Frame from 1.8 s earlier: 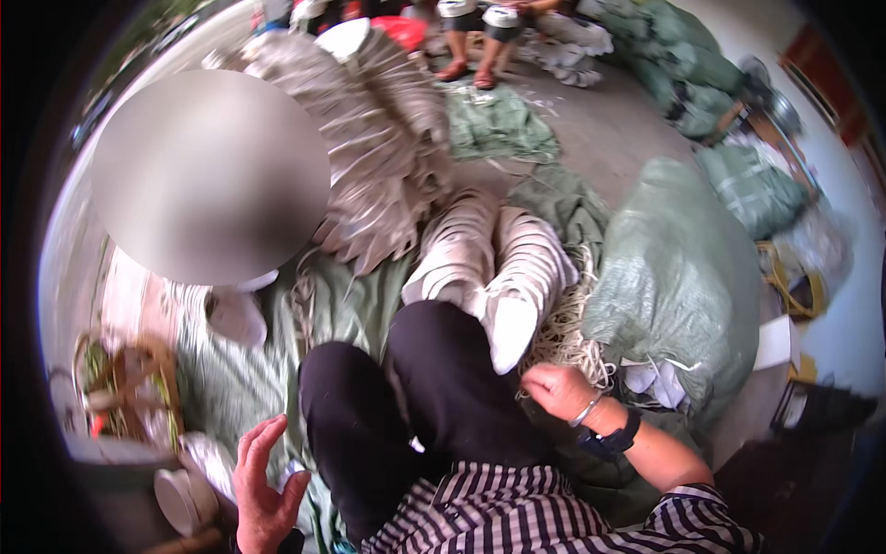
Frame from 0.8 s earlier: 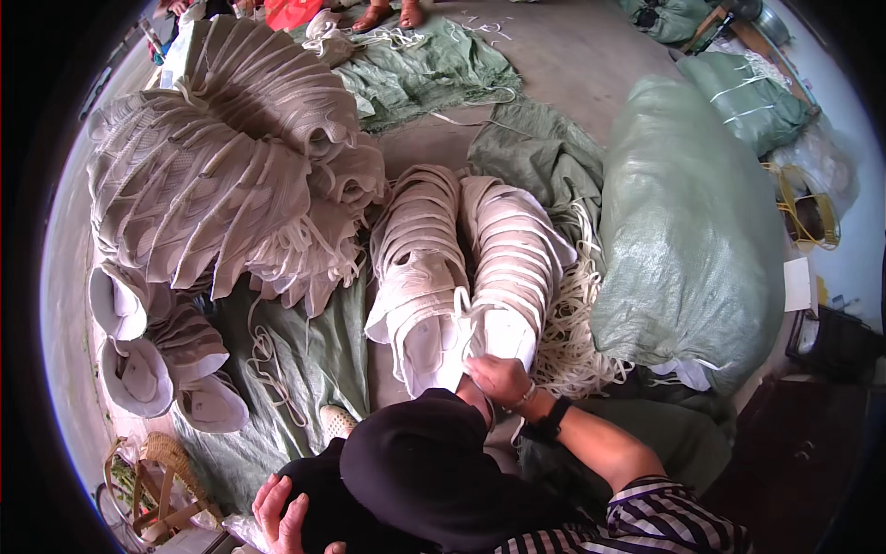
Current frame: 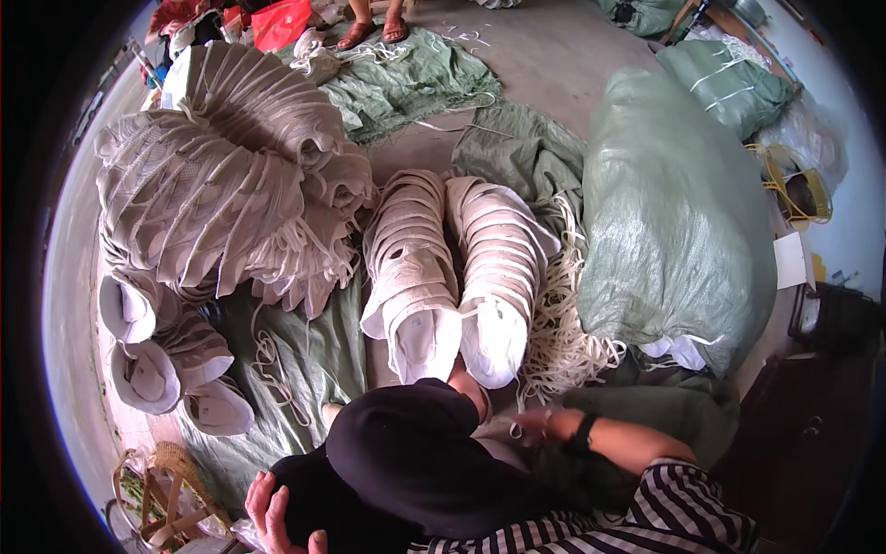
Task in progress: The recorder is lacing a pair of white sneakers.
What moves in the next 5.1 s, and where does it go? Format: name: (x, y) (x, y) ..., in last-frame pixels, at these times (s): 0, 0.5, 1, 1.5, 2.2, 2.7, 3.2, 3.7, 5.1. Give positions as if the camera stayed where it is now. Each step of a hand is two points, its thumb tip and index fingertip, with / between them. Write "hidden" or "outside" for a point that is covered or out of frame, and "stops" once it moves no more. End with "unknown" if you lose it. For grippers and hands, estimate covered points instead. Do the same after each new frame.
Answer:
white sneaker upper: (414, 330) (410, 328) (628, 246) outside (349, 538) (355, 546) (345, 515) (327, 461) (367, 520)
nested stack of white sneaker uppers: (498, 277) (498, 277) (498, 277) (498, 277) (498, 277) (498, 277) (502, 285) (483, 274) (492, 318)
left hand: (321, 529)/(281, 486) (321, 529)/(282, 487) (347, 527)/(302, 484) outside/(312, 538) outside/(306, 531) (354, 550)/(266, 498) (367, 550)/(267, 487) (348, 520)/(267, 467) (374, 521)/(287, 470)
right hand: (524, 445)/(515, 430) (438, 305)/(443, 290) (668, 262)/(662, 242) outside/(285, 519) (253, 448)/(249, 421) (304, 472)/(284, 427) (521, 303)/(535, 284) (490, 287)/(496, 291) (750, 352)/(747, 336)

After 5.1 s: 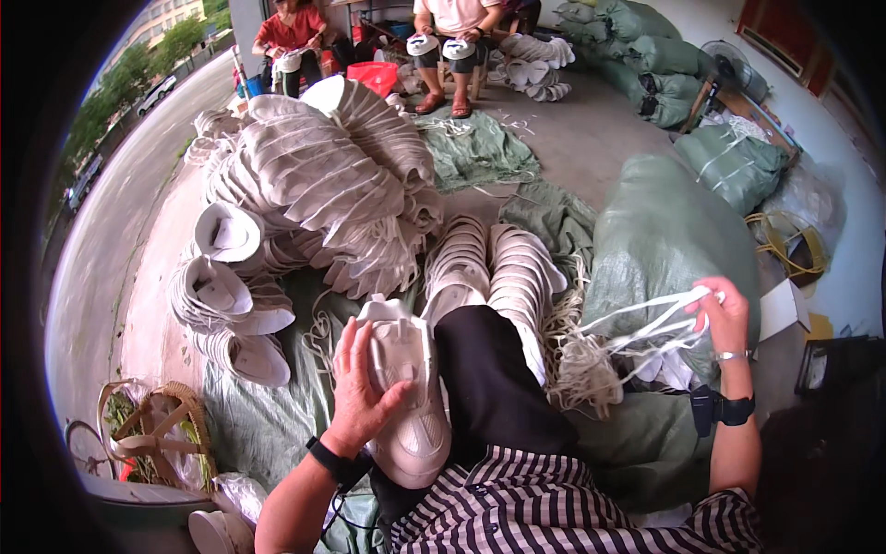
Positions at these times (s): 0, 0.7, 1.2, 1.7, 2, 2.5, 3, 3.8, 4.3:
white sneaker upper: (404, 395) (426, 381) (405, 378) (405, 378) (405, 378) (405, 378) (405, 378) (406, 394) (389, 390)
flat white shoelace: hidden hidden hidden hidden hidden (426, 404) (455, 315) (389, 334) (381, 309)
small bunch of white shoelaces: (644, 330) (691, 323) (463, 449) (455, 458) stops
left hand: (413, 386)/(366, 327) (440, 413)/(401, 333) (333, 469)/(345, 478) (316, 463)/(308, 444) (370, 414)/(380, 362) (422, 440)/(425, 433) (377, 428)/(365, 403) (392, 351)/(365, 322) (420, 414)/(371, 362)
right hand: (697, 302)/(690, 290) (664, 334)/(631, 344) (491, 389)/(477, 391) (506, 301)/(479, 301) (370, 387)/(352, 379) (444, 382)/(452, 394) (460, 311)/(444, 294) (403, 324)/(392, 321) (388, 296)/(381, 304)

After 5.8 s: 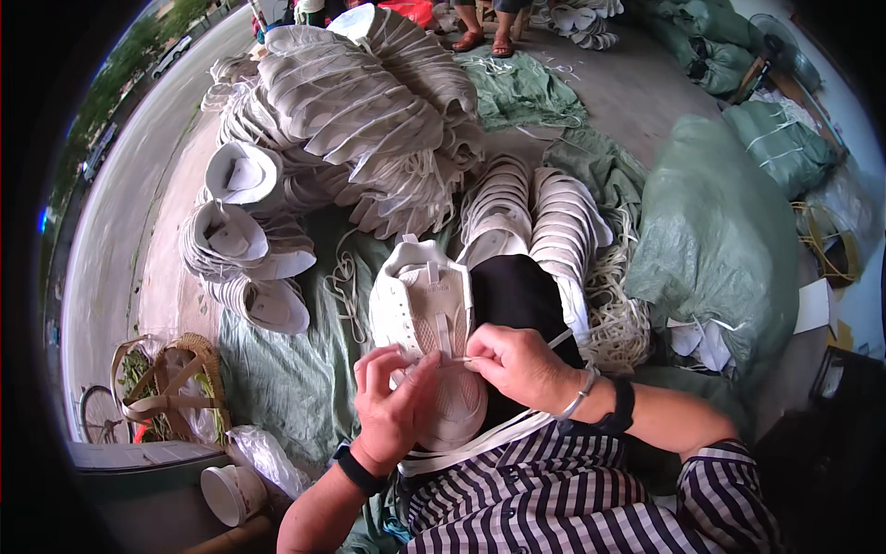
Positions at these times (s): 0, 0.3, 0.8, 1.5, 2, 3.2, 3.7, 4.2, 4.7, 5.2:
white sneaker upper: (426, 339) (429, 340) (437, 348) (437, 347) (437, 347) (437, 347) (430, 347) (434, 341) (426, 333) (425, 317)
flat white shoelace: (464, 360) (449, 358) (472, 365) (478, 355) (502, 352) (471, 364) (477, 381) (470, 366) (471, 379) (464, 362)
left hand: (426, 381)/(436, 354) (429, 369)/(436, 357) (424, 374)/(426, 363) (399, 384)/(397, 378) (188, 348)/(198, 356) (424, 320)/(442, 311) (464, 364)/(458, 359) (472, 368)/(469, 364) (466, 373)/(460, 364) (460, 374)/(474, 367)
right hand: (469, 359)/(475, 349) (460, 356)/(461, 350) (511, 370)/(511, 362) (523, 344)/(492, 351) (692, 297)/(692, 305) (487, 344)/(490, 346) (490, 370)/(484, 369) (486, 363)/(489, 365) (480, 380)/(481, 370) (476, 366)/(472, 358)

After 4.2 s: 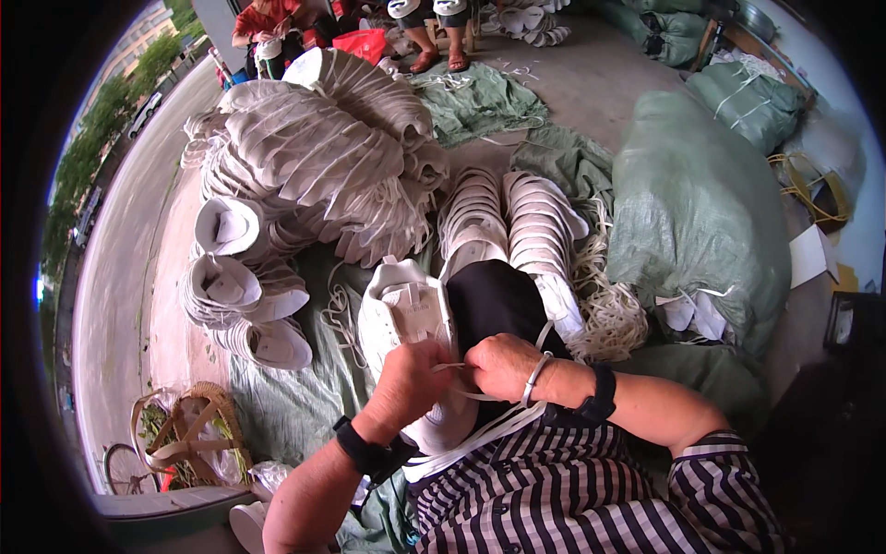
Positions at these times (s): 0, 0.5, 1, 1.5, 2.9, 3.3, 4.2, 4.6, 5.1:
white sneaker upper: (415, 353) (408, 347) (404, 332) (396, 315) (415, 351) (412, 352) stops
flat white shoelace: (451, 371) (456, 384) (446, 368) (428, 313) (498, 343) (469, 376) (447, 374) (445, 377) (430, 385)
left hand: (452, 372)/(450, 370) (448, 378)/(442, 371) (442, 380)/(455, 372) (427, 372)/(440, 355) (396, 384)/(394, 374) (381, 371)/(380, 355) (410, 393)/(404, 394) (411, 389)/(406, 393) (416, 394)/(409, 400)
right hand: (466, 367)/(470, 368) (465, 383)/(464, 374) (459, 371)/(455, 364) (450, 362)/(443, 349) (625, 176)/(613, 180) (514, 410)/(523, 404) (496, 398)/(492, 397) (429, 305)/(422, 319) (423, 364)/(434, 381)

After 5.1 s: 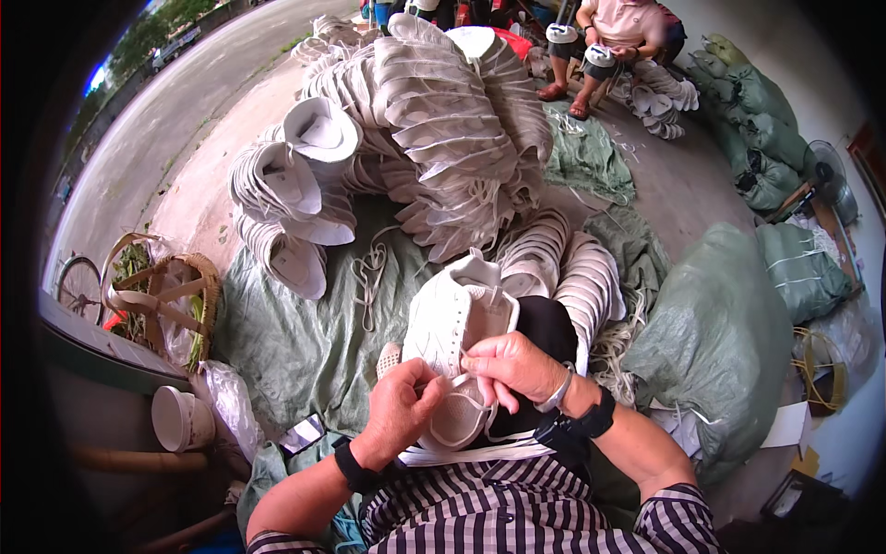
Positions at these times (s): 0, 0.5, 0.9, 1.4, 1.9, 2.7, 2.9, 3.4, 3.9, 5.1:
flat white shoelace: (464, 382) (460, 379) (461, 379) (460, 380) (465, 386) (473, 387) (475, 384) (511, 318) (498, 336) hidden
left hand: (445, 384)/(434, 386) (444, 378)/(433, 382) (452, 386)/(442, 383) (458, 372)/(474, 342) (462, 379)/(453, 363) (458, 375)/(456, 361) (458, 375)/(458, 361) (498, 341)/(495, 334) (502, 319)/(510, 321) (463, 379)/(479, 341)
right hand: (471, 361)/(469, 380) (474, 365)/(457, 377) (468, 364)/(465, 382) (476, 372)/(475, 372) (466, 368)/(465, 366) (470, 364)/(473, 355) (475, 364)/(474, 356) (537, 288)/(538, 278) (503, 284)/(473, 296) unknown

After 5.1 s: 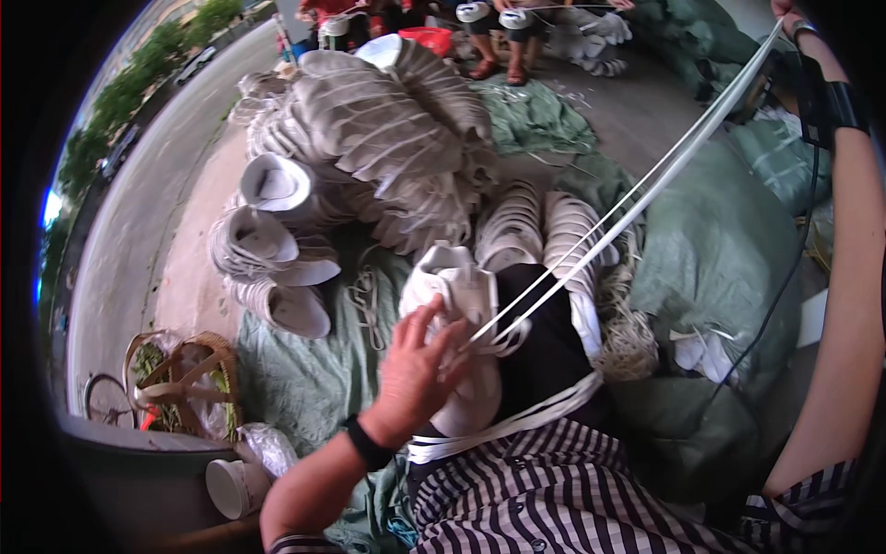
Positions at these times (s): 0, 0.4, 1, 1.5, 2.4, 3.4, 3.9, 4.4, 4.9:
flat white shoelace: hidden (633, 210) (482, 328) (484, 343) (505, 342) (486, 263) (538, 304) (505, 378) (518, 315)
left hand: (458, 364)/(459, 325) (511, 301)/(524, 313) (432, 347)/(425, 344) (440, 365)/(430, 357) (470, 374)/(473, 370) (454, 386)/(449, 365) (456, 330)/(460, 317) (461, 344)/(466, 334) (265, 304)/(274, 309)

